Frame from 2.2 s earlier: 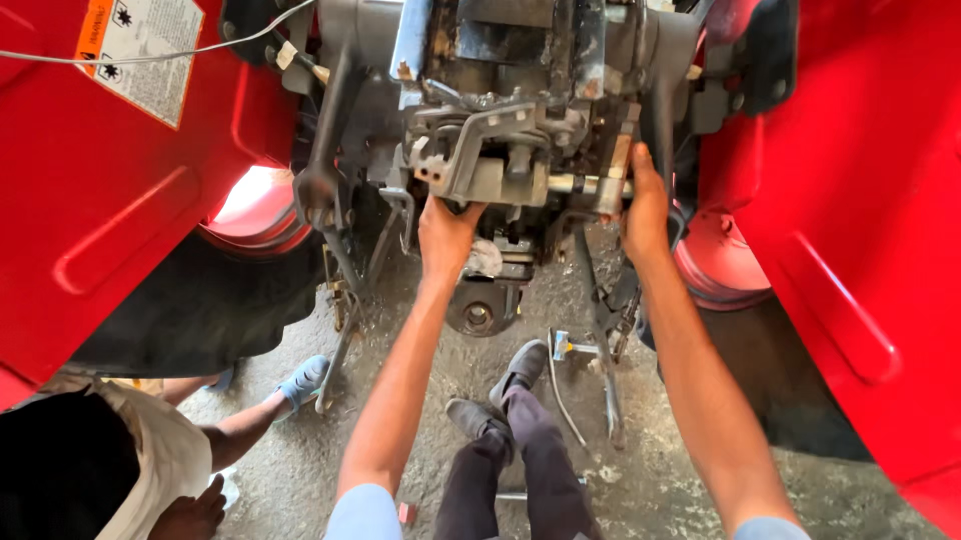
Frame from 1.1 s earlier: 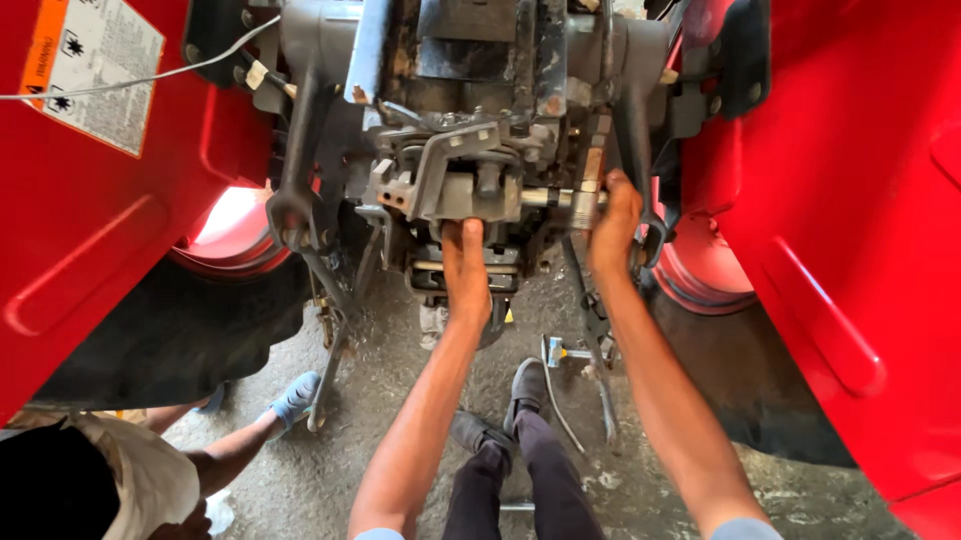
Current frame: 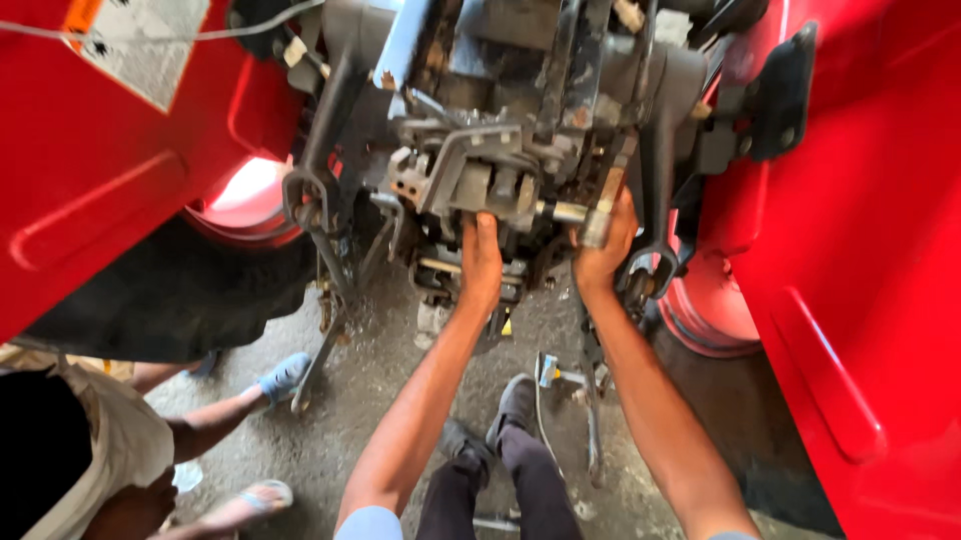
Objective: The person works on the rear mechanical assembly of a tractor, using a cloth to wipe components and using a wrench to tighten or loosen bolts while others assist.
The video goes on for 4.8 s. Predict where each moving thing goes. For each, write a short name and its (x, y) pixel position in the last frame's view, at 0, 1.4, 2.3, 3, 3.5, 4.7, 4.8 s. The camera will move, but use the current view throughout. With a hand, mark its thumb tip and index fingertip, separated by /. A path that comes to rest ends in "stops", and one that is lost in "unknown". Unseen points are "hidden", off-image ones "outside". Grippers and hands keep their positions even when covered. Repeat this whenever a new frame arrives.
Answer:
shiny steel pivot pin: (566, 213) (554, 212) (557, 205) (552, 217) (547, 214) (533, 203) hidden
left hand: (484, 217)/(474, 197) (483, 216)/(472, 195) (491, 215)/(485, 202) (486, 233)/(484, 210) (476, 237)/(479, 218) (474, 222)/(478, 201) (478, 227)/(485, 205)
right hand: (630, 200)/(600, 192) (576, 218)/(568, 210) (587, 207)/(578, 197) (583, 203)/(565, 206) (573, 210)/(562, 196) (522, 232)/(542, 196) (503, 229)/(541, 193)

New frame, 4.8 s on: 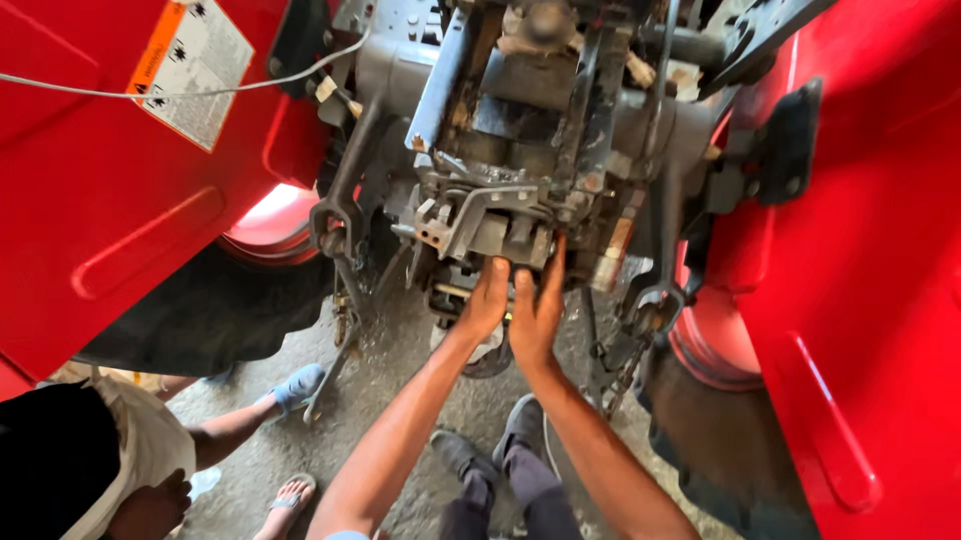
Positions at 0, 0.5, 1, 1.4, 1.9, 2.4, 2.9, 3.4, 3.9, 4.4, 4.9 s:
left hand: (498, 263)/(505, 239) (498, 261)/(505, 239) (505, 255)/(508, 235) (502, 256)/(507, 234) (499, 269)/(506, 253) (484, 309)/(495, 299) (481, 318)/(494, 310) (477, 319)/(493, 313) (513, 277)/(491, 230) (512, 275)/(487, 237) (490, 267)/(498, 231)
right hand: (523, 271)/(560, 237) (526, 273)/(561, 230) (555, 304)/(552, 255) (550, 284)/(559, 242) (552, 327)/(567, 281) (554, 299)/(574, 250) (583, 289)/(592, 251) (578, 315)/(589, 274) (570, 294)/(572, 282) (569, 301)/(568, 305) (529, 286)/(547, 258)

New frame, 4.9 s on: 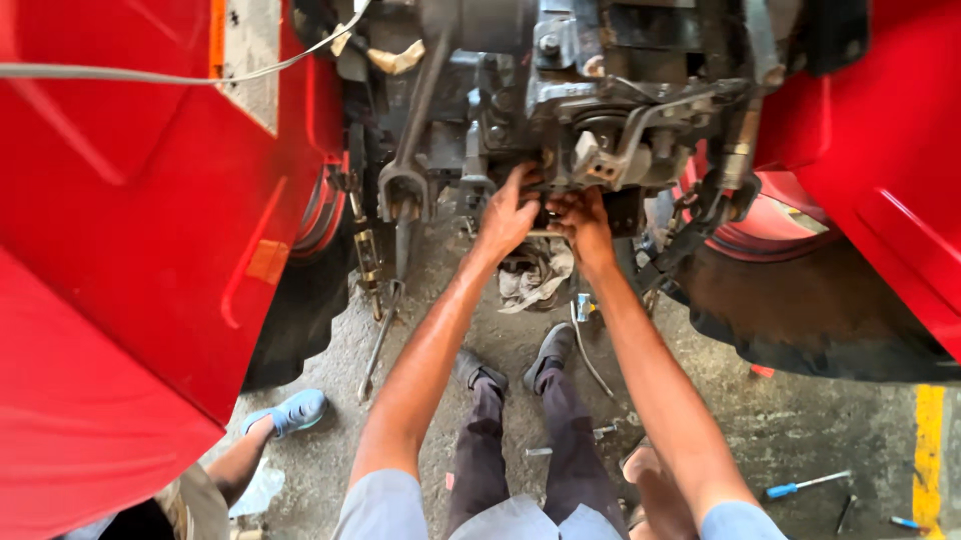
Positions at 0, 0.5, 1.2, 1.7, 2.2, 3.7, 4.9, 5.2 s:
left hand: (532, 201)/(530, 163) (555, 211)/(531, 169) (560, 212)/(535, 170) (561, 215)/(536, 174) (565, 214)/(540, 170) (551, 210)/(529, 171) stops
right hand: (566, 213)/(574, 182) (563, 223)/(567, 175) (568, 216)/(563, 195) (571, 219)/(571, 182) (565, 221)/(566, 184) (562, 224)/(575, 182) (607, 205)/(632, 161) (607, 198)/(631, 183)

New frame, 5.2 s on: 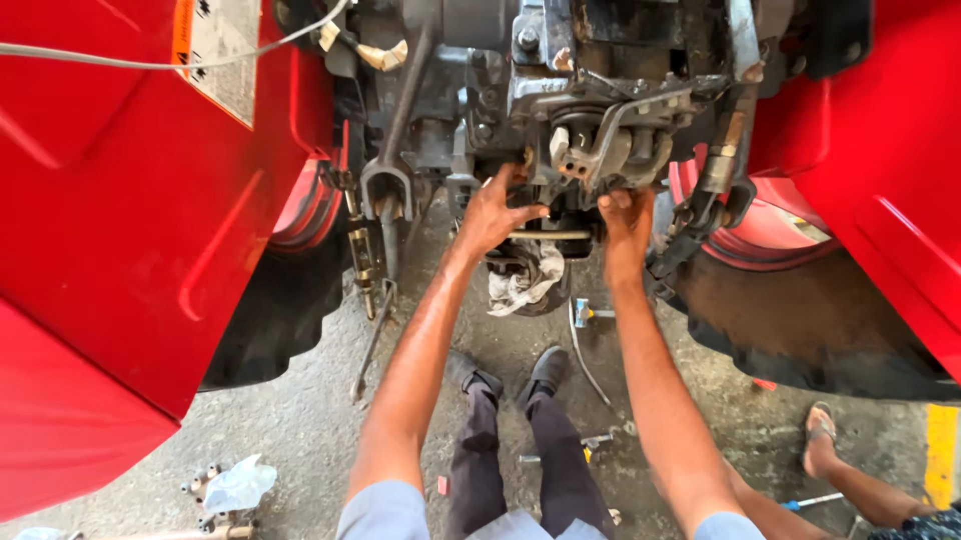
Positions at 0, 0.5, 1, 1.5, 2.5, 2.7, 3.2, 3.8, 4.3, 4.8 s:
dirty white cloth rag: (526, 280) (526, 280) (526, 280) (526, 280) (448, 346) (457, 310) (456, 337) (462, 392) (645, 396) (937, 326)
left hand: (547, 213)/(520, 169) (545, 208)/(515, 163) (537, 202)/(501, 158) (517, 223)/(489, 194) (469, 294)/(469, 279) (461, 302)/(444, 274) (471, 338)/(472, 299) (484, 380)/(504, 342) (687, 393)/(689, 328) (942, 383)/(922, 299)
right hand: (601, 200)/(627, 186) (608, 195)/(618, 166) (626, 212)/(648, 174) (619, 239)/(622, 191) (486, 324)/(464, 297) (463, 270)/(428, 254) (485, 256)/(434, 234) (497, 363)/(530, 276) (693, 353)/(675, 286) outside/(937, 217)

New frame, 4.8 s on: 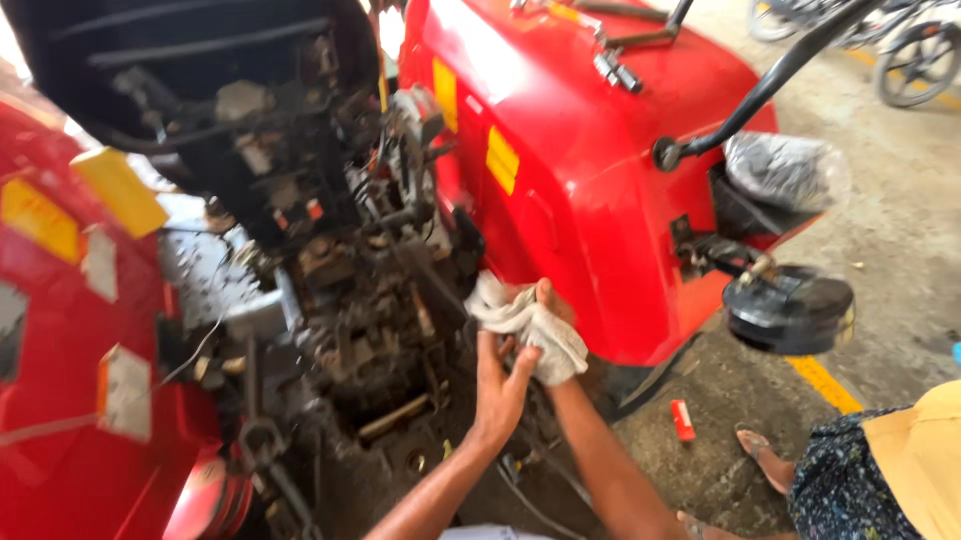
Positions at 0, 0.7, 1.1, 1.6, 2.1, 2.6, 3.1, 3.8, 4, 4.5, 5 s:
dirty white cloth rag: (529, 324) (574, 60) (584, 82) (584, 72) (505, 201) (406, 364) (420, 415) (415, 394) stops
small dark bolt: hidden hidden hidden (597, 46) (543, 190) (475, 358) (413, 361) (419, 383) (421, 385) (418, 384) (414, 377)
left hand: (523, 347)/(508, 318) (562, 69)/(561, 36) (573, 75)/(575, 56) (568, 65)/(584, 32) (494, 200)/(506, 183) (407, 368)/(404, 367) (405, 404)/(394, 410) (411, 398)/(398, 399) (412, 398)/(397, 399) (412, 399)/(397, 405) (408, 402)/(402, 411)
right hand: (529, 294)/(523, 279) (628, 57)/(629, 48) (624, 89)/(623, 85) (612, 50)/(612, 36) (543, 201)/(548, 186) (487, 359)/(481, 352) (421, 361)/(422, 355) (422, 374)/(425, 371) (423, 373)/(427, 372) (422, 375)/(424, 376) (415, 369)/(423, 379)

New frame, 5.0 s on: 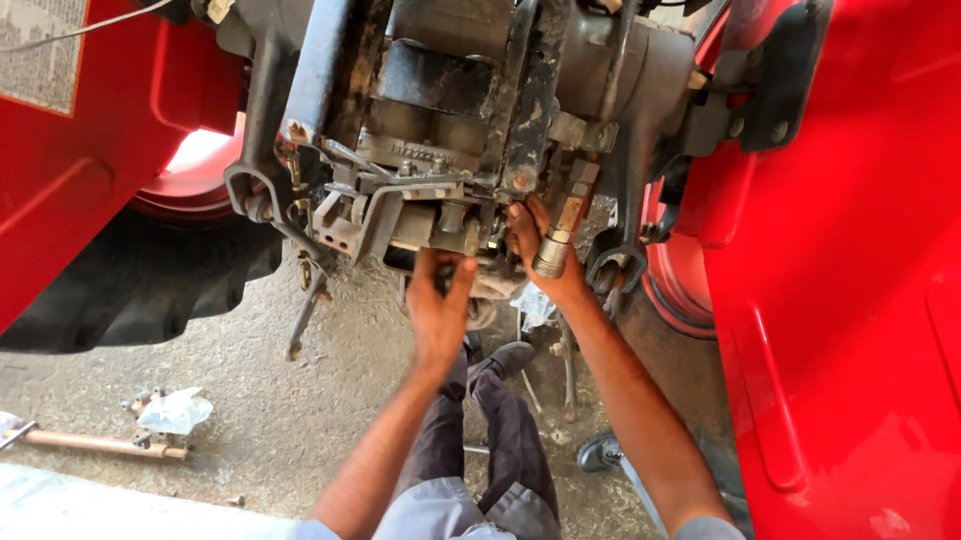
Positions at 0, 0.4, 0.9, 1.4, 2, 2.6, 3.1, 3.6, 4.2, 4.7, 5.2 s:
dirty white cloth rag: (493, 282) (518, 313) (526, 299) (521, 302) (509, 305) (416, 262) stops
left hand: (472, 263)/(458, 258) (468, 271)/(495, 243) (486, 265)/(504, 247) (484, 262)/(503, 249) (475, 265)/(481, 255) (450, 265)/(446, 244) (465, 243)/(491, 232) (462, 250)/(474, 234) stops
right hand: (511, 208)/(513, 224) (513, 222)/(523, 221) (518, 217)/(529, 208) (518, 210)/(523, 212) (519, 221)/(526, 209) (523, 207)/(529, 200) (522, 192)/(529, 196) (511, 209)/(518, 196) (514, 209)/(517, 199) (513, 213)/(518, 200) (524, 216)/(525, 200)

